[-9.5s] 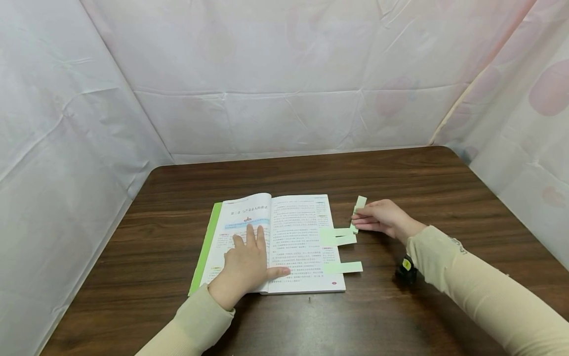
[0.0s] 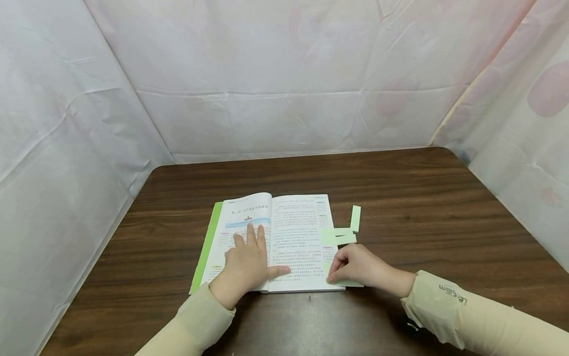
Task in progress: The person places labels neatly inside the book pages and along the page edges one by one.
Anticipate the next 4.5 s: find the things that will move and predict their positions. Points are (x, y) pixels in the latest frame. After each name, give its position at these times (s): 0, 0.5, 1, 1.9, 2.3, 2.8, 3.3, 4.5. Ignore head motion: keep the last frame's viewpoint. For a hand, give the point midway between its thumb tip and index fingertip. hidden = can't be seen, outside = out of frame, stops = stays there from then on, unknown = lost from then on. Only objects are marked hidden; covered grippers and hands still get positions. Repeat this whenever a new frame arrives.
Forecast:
left hand: (273, 250) (273, 250) (273, 250) (272, 249) (271, 249) (258, 248) stops

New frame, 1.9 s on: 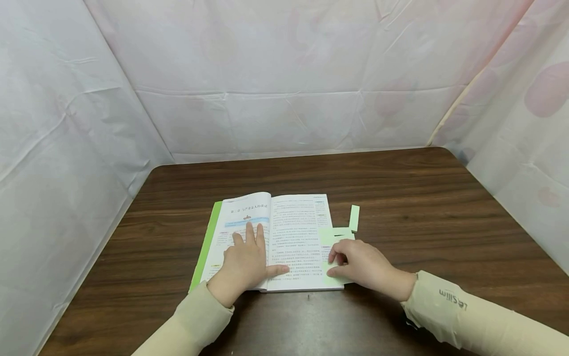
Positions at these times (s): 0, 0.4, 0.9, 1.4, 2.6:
left hand: (272, 249) (270, 248) (258, 248) stops
right hand: (330, 272) (330, 280) (331, 287) (331, 287) (334, 284)

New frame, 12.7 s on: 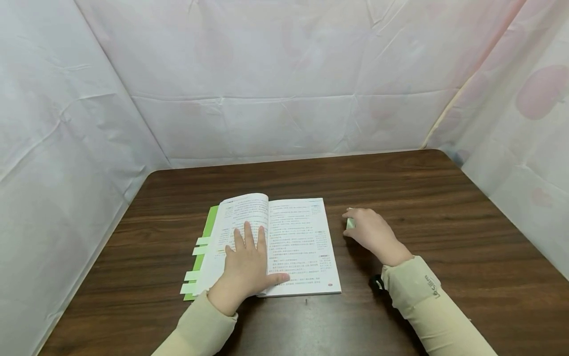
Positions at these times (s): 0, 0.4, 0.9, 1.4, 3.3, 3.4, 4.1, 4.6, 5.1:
pale green sticky label: (350, 222) (350, 222) (352, 220) (352, 220) (352, 213) (352, 211) (357, 204) stops

